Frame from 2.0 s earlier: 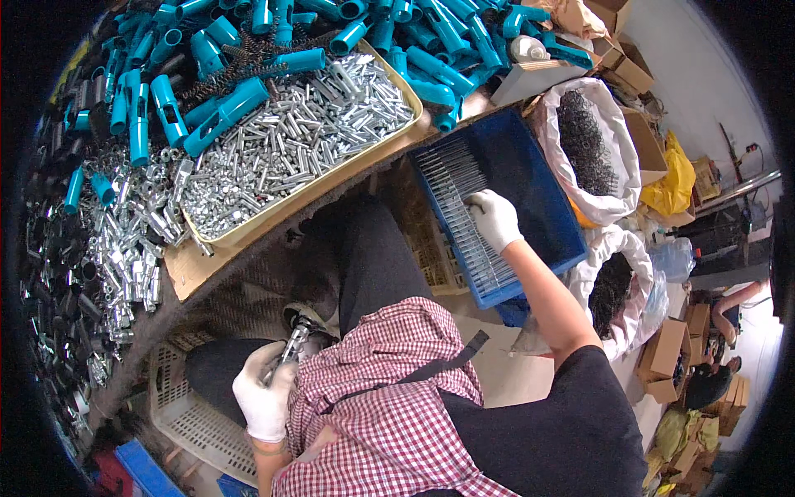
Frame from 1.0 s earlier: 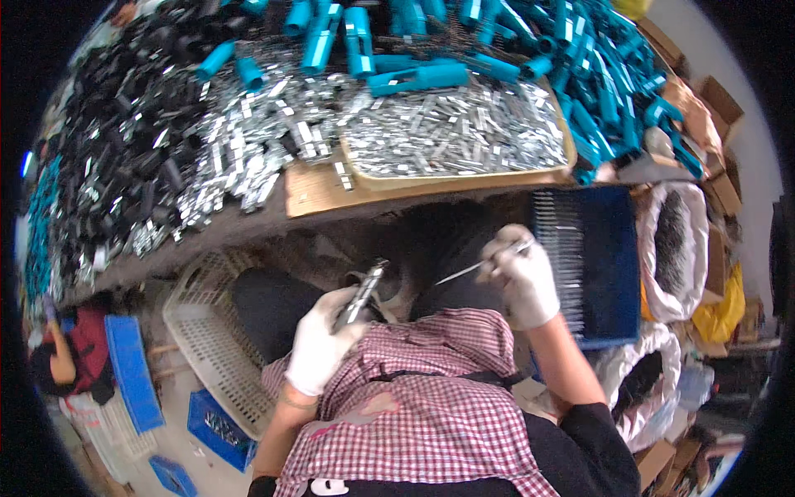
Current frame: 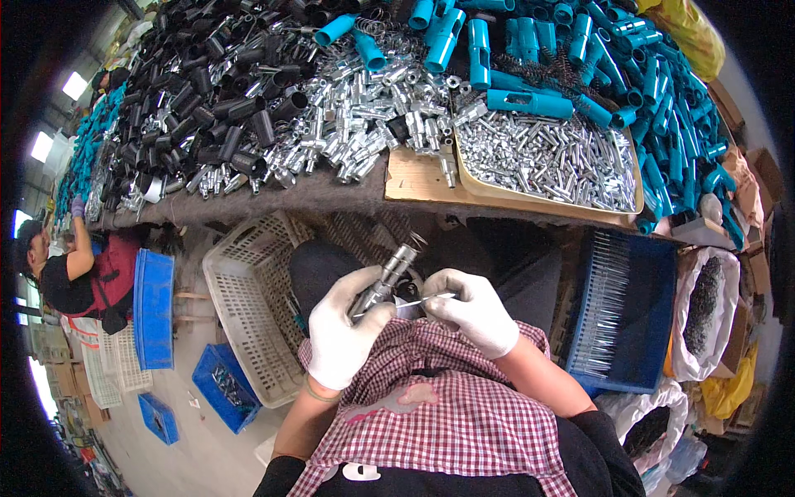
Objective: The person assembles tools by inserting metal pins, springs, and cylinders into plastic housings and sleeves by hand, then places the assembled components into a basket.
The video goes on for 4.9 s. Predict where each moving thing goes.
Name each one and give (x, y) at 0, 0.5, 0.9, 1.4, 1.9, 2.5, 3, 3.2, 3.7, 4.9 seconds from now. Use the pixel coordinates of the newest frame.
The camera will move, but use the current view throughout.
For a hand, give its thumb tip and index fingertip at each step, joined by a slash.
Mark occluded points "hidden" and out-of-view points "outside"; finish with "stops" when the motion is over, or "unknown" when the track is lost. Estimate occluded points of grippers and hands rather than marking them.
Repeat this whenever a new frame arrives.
metal cylinder valve body: (386, 278) (397, 316) (408, 325) (418, 322) (422, 319) (417, 310) (412, 309) (421, 307) (394, 335) (437, 309)
thin metal needle rod: (422, 299) (486, 285) (467, 307) (456, 309) hidden hidden hidden hidden hidden hidden
teal slotted plastic housing: hidden hidden hidden hidden hidden (647, 184) (663, 174) (523, 297) (462, 320) (436, 310)
left hand: (390, 304)/(367, 269) (395, 330)/(388, 301) (408, 338)/(408, 314) (418, 338)/(416, 312) (423, 334)/(424, 309) (415, 327)/(413, 303) (413, 325)/(411, 298) (419, 326)/(415, 295) (407, 353)/(408, 316) (430, 341)/(428, 299)
right hand: (431, 303)/(427, 300) (501, 285)/(499, 277) (451, 325)/(461, 301) (474, 299)/(440, 296) (468, 299)/(433, 292) (659, 201)/(665, 198) (668, 203)/(666, 198) (553, 304)/(545, 283) (472, 336)/(467, 311) (501, 170)/(502, 167)

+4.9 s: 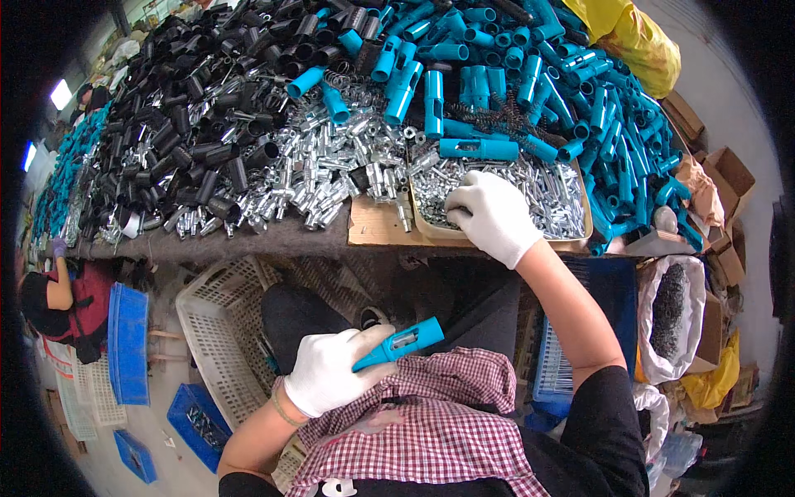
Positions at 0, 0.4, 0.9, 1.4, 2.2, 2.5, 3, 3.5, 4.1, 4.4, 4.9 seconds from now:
metal cylinder valve body: (400, 342) (391, 339) hidden hidden hidden (391, 330) hidden hidden hidden hidden (404, 314)
teal slotted plastic housing: (400, 344) (389, 343) (371, 358) (403, 364) (407, 333) (396, 327) (394, 323) (387, 333) (385, 334) (386, 338) (401, 311)
left hand: (395, 371)/(391, 333) (383, 369)/(375, 335) (381, 371)/(371, 339) (390, 385)/(385, 351) (384, 356)/(390, 321) (384, 353)/(379, 319) (380, 349)/(376, 308) (380, 350)/(385, 287) (385, 354)/(383, 293) (390, 360)/(386, 302) (389, 341)/(383, 305)
right hand: (453, 212)/(454, 209) (456, 201)/(458, 198) (396, 350)/(397, 339) (397, 356)/(408, 359) (414, 309)/(415, 281) (452, 200)/(456, 193) (431, 241)/(427, 236) (398, 320)/(399, 308) (407, 349)/(393, 311) (409, 350)/(397, 318) (451, 204)/(458, 198)

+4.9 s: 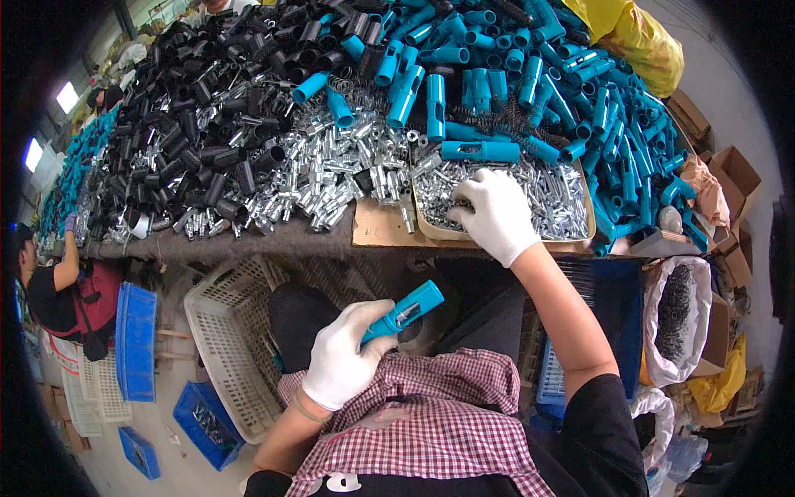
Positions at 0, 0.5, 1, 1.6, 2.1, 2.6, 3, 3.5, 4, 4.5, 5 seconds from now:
metal cylinder valve body: (406, 314) (396, 308) (371, 362) (347, 366) (329, 369) (343, 371) (360, 316) (358, 305) (350, 340) (351, 360) (311, 397)
teal slotted plastic housing: (404, 312) (392, 308) (384, 290) (366, 306) (325, 305) (348, 305) (375, 254) (372, 240) (377, 277) (357, 295) (304, 345)
black plastic sleeve: (364, 181) (364, 181) (364, 181) (364, 181) hidden hidden hidden (365, 158) (408, 230) hidden hidden
left hand: (392, 340)/(386, 305) (388, 336)/(374, 304) (368, 314)/(374, 288) (361, 332)/(362, 305) (314, 325)/(327, 300) (340, 325)/(349, 301) (368, 276)/(368, 252) (365, 261)/(364, 240) (369, 293)/(372, 270) (353, 313)/(352, 292) (298, 361)/(306, 340)
right hand: (454, 207)/(461, 201) (457, 202)/(466, 196) (394, 304)/(401, 294) (351, 312)/(363, 294) (376, 187)/(366, 186) (377, 187)/(369, 184) (376, 186)/(371, 181) (370, 147)/(364, 130) (416, 194)/(410, 195) (383, 250)/(339, 257) (384, 299)/(365, 308)

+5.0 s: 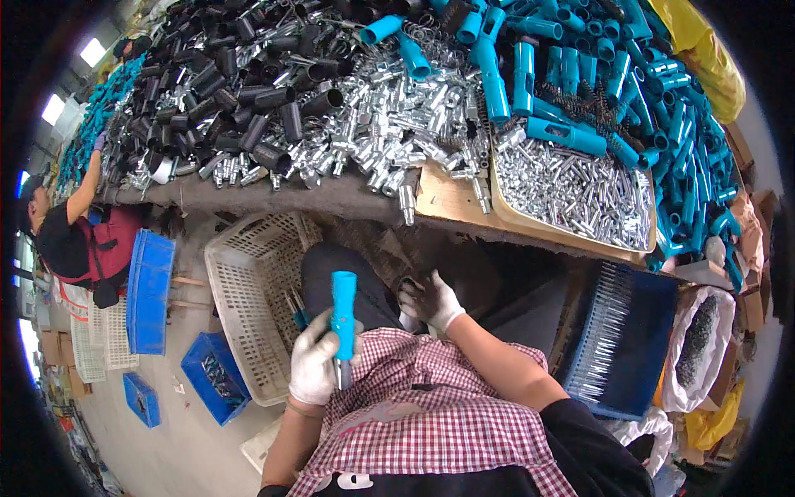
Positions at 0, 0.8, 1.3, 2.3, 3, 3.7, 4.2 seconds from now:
metal cylinder valve body: (343, 373) (330, 363) (295, 362) hidden hidden hidden hidden
teal slotted plastic housing: (343, 314) (316, 309) (271, 314) (318, 302) (317, 305) (320, 310) (316, 302)
left hand: (336, 333)/(344, 308) (300, 329)/(321, 311) (264, 327)/(280, 302) (309, 310)/(324, 311) (313, 315)/(323, 314) (315, 316)/(325, 317) (300, 298)/(326, 303)
right hand: (426, 268)/(404, 275) (432, 270)/(423, 270) (397, 305)/(400, 303) (364, 244)/(364, 242) (362, 245)/(361, 243) (372, 246)/(370, 243) (398, 256)/(396, 253)

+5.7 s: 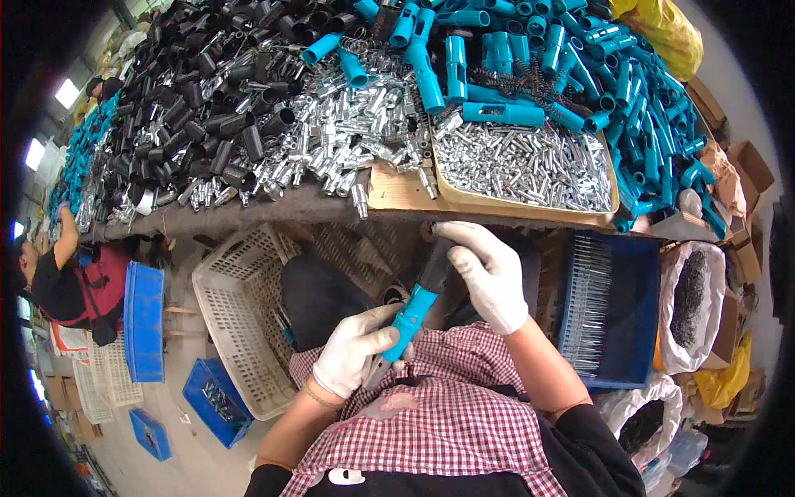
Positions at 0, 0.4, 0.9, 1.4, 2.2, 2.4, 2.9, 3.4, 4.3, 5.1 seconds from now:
teal slotted plastic housing: (409, 322) (388, 330) (357, 296) (353, 286) (365, 266) (390, 298) (409, 277) (405, 275) (393, 304) (370, 355)
black plastic sleeve: (436, 265) (401, 291) (359, 292) (355, 282) (368, 262) (396, 293) (411, 275) (406, 274) (397, 301) (388, 354)
dark coil spring: hidden hidden hidden hidden hidden hidden (442, 246) (433, 246) (432, 271) hidden
teal pistol-grip handle: hidden hidden hidden hidden hidden hidden hidden outside (504, 237) (473, 307)
left hand: (397, 332)/(409, 317) (391, 315)/(397, 287) (379, 315)/(352, 273) (376, 303)/(345, 263) (386, 287)/(362, 248) (407, 319)/(392, 268) (437, 306)/(405, 252) (418, 299)/(396, 255) (416, 333)/(391, 278) (383, 388)/(393, 343)
right hand: (451, 255)/(443, 232) (405, 306)/(405, 255) (352, 229)/(356, 201) (371, 190)/(369, 182) (413, 209)/(417, 200) (428, 264)/(424, 256) (516, 101)/(512, 87) outside (513, 243)/(493, 199) (458, 359)/(426, 350)

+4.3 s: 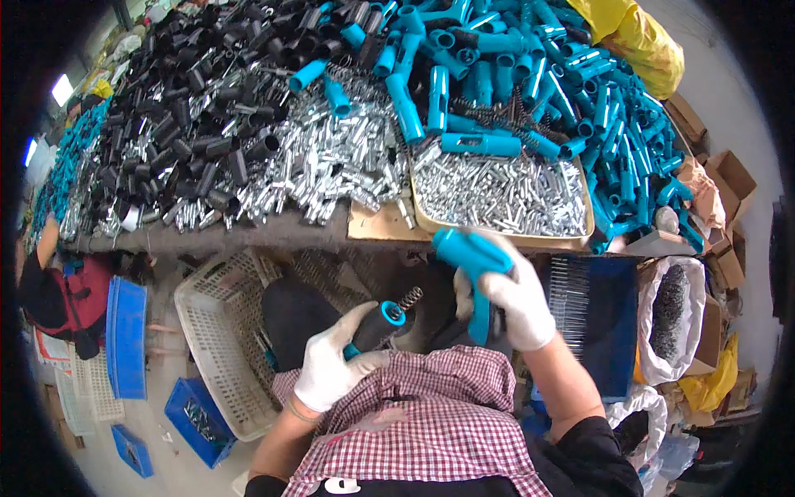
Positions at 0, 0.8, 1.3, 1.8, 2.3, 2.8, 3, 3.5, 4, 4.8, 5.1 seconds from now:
metal cylinder valve body: hidden hidden hidden hidden hidden hidden hidden hidden hidden (412, 260) (386, 274)
teal slotted plastic housing: (371, 332) (350, 380) (349, 373) (326, 336) (356, 384) (352, 369) (324, 344) hidden hidden (426, 294) (409, 304)
black plastic sleeve: (375, 328) (368, 379) (371, 370) (344, 325) (377, 379) (366, 362) (334, 336) (369, 352) (396, 364) hidden hidden
teal pistol-grip handle: (478, 267) (449, 334) (439, 363) (420, 304) (449, 345) (411, 340) (373, 300) (428, 345) (463, 344) (446, 348) (444, 354)
left hand: (394, 359)/(369, 306) (365, 412)/(372, 368) (364, 403)/(373, 355) (341, 360)/(336, 317) (361, 389)/(355, 341) (359, 375)/(351, 359) (346, 359)/(341, 342) (340, 355)/(341, 344) (395, 382)/(396, 357) (363, 212)/(370, 202) (354, 207)/(362, 197)
right hand: (487, 274)/(468, 229) (436, 383)/(405, 375) (431, 385)/(405, 352) (475, 284)/(432, 254) (456, 278)/(428, 255) (431, 310)/(404, 289) (422, 331)/(394, 315) (419, 325)/(410, 326) (438, 381)/(460, 353) (417, 311)/(409, 297) (403, 323)/(394, 306)

